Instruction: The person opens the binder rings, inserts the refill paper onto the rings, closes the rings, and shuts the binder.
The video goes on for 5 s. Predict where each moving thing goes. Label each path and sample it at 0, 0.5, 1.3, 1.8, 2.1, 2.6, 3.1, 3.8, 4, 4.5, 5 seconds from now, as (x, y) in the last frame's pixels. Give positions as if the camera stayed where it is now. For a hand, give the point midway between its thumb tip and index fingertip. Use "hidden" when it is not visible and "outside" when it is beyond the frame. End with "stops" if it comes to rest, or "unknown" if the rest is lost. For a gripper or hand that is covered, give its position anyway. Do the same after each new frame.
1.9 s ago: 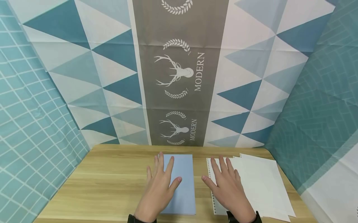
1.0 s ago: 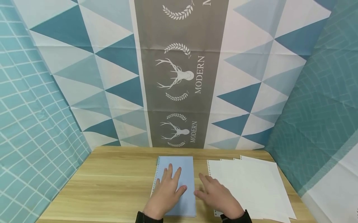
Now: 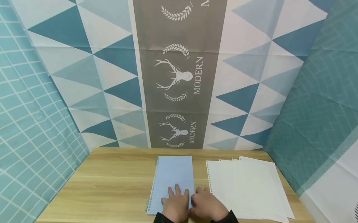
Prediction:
blue ring binder notebook: (172, 184) (172, 184) (173, 184) (172, 184) (172, 184) (172, 184) (172, 186) (173, 186) (169, 186) (164, 185) (160, 184)
left hand: (187, 204) (188, 207) (191, 199) (187, 200) (185, 201) (187, 207) (183, 195) (155, 176) (144, 174) (129, 173) (113, 178)
right hand: (187, 213) (190, 217) (194, 214) (194, 216) (190, 215) (191, 217) (188, 214) (187, 210) stops

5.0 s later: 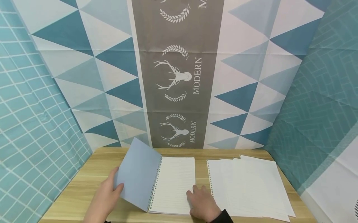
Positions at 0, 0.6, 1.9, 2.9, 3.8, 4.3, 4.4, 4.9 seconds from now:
left hand: (115, 176) (109, 193) (151, 187) (154, 198) stops
right hand: (188, 209) (188, 209) (195, 202) (157, 217) (156, 219) stops

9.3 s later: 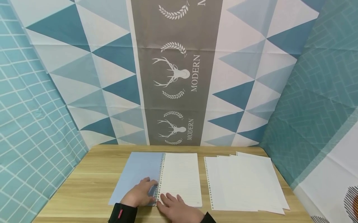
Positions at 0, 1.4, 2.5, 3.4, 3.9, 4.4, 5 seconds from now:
left hand: (153, 195) (151, 205) stops
right hand: (153, 218) (155, 205) (155, 205) (155, 205) (152, 208) (151, 209) (154, 205)

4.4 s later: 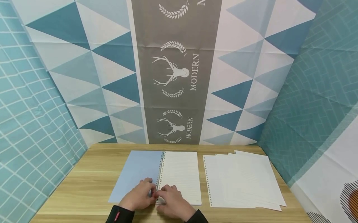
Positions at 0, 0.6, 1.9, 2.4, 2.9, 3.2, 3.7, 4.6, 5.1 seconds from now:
left hand: (150, 201) (151, 202) (151, 200) (152, 201) (152, 199) (152, 194) (152, 193) stops
right hand: (150, 206) (153, 202) (152, 205) (153, 208) (154, 204) (153, 204) (153, 202) stops

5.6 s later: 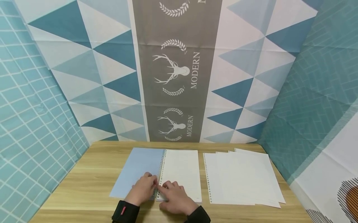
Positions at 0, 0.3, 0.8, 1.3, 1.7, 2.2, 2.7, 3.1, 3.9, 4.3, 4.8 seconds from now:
left hand: (152, 188) (151, 189) (151, 189) (151, 190) (151, 189) (157, 165) stops
right hand: (153, 197) (154, 198) (153, 201) (152, 202) (152, 201) (157, 172) (162, 166) (162, 165) stops

